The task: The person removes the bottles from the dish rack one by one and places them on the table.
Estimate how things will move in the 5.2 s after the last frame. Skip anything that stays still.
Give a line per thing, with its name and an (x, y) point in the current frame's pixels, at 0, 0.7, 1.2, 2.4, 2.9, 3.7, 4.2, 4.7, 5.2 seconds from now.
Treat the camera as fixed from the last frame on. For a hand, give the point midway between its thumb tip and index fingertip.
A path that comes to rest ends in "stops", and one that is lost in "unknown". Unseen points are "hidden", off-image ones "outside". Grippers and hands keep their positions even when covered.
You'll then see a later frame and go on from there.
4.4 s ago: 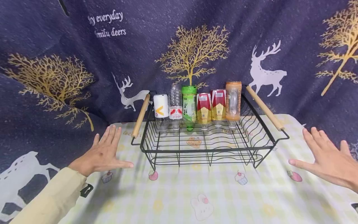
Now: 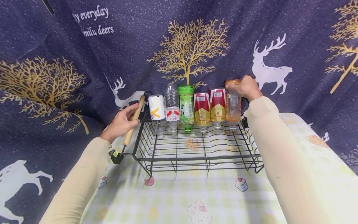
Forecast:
clear bottle with orange label: (233, 103) (235, 101) (239, 96) (232, 96) (227, 99) (215, 101) (206, 106) (200, 109) (194, 108)
left hand: (137, 112) (137, 112) (136, 113) (135, 118) (137, 120) (150, 117) (159, 120) (163, 122) (154, 117)
right hand: (235, 83) (237, 83) (245, 75) (252, 74) (248, 79) (241, 86) (235, 92) (231, 96) (225, 102)

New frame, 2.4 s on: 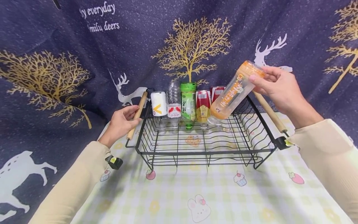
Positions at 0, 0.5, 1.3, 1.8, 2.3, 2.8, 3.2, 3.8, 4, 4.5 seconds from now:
clear bottle with orange label: (234, 93) (229, 95) (218, 98) (209, 102) (203, 104) (197, 104) (192, 107) (179, 108) (170, 111) (152, 126)
left hand: (138, 113) (141, 116) (154, 112) (163, 115) (167, 117) (158, 112) (152, 112) (136, 103) (128, 100) (115, 95)
right hand: (254, 72) (250, 77) (243, 83) (237, 89) (233, 93) (228, 99) (228, 103) (230, 108) (236, 108) (251, 106)

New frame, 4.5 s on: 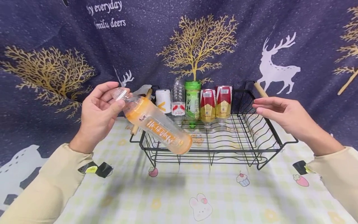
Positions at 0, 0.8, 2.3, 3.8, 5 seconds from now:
clear bottle with orange label: (156, 124) (129, 137) (109, 160) (105, 167) (107, 170)
left hand: (120, 93) (108, 99) (89, 136) (84, 147) (109, 105)
right hand: (257, 106) (270, 107) (275, 111) stops

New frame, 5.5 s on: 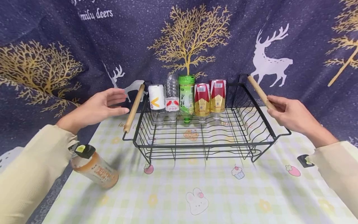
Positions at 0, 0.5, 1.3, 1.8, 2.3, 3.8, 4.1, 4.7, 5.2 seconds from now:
left hand: (125, 100) (133, 106) (136, 112) (134, 111) stops
right hand: (267, 103) (263, 95) (237, 86) (229, 74) (226, 67) (223, 77) (222, 80) (217, 81) (220, 82)

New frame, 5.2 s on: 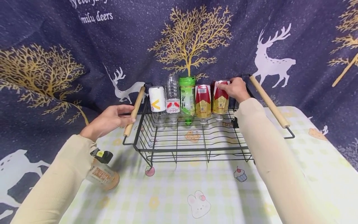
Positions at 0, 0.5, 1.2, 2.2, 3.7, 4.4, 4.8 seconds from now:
bottle with red and gold label: (221, 98) (222, 99) (224, 96) (229, 83) (231, 79) (220, 85) (220, 85)
left hand: (134, 114) (134, 114) (134, 114) (132, 114) (156, 100) (172, 97) (182, 99)
right hand: (221, 83) (225, 83) (228, 78) (236, 63) (246, 63) (239, 70) (240, 71)

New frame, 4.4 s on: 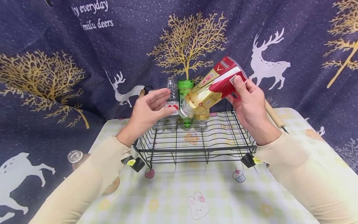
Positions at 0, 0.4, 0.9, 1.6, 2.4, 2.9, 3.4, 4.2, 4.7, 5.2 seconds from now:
bottle with red and gold label: (213, 87) (212, 87) (210, 89) (204, 92) (183, 99) (169, 101) (160, 111) (146, 123) (140, 128) (134, 134)
left hand: (170, 99) (179, 101) (184, 102) (181, 102) (161, 106) (146, 107) (136, 114) (122, 123) (116, 125) (111, 126)
right hand: (233, 73) (234, 74) (232, 78) (228, 85) (242, 87) (254, 88) (260, 96) (266, 105) stops

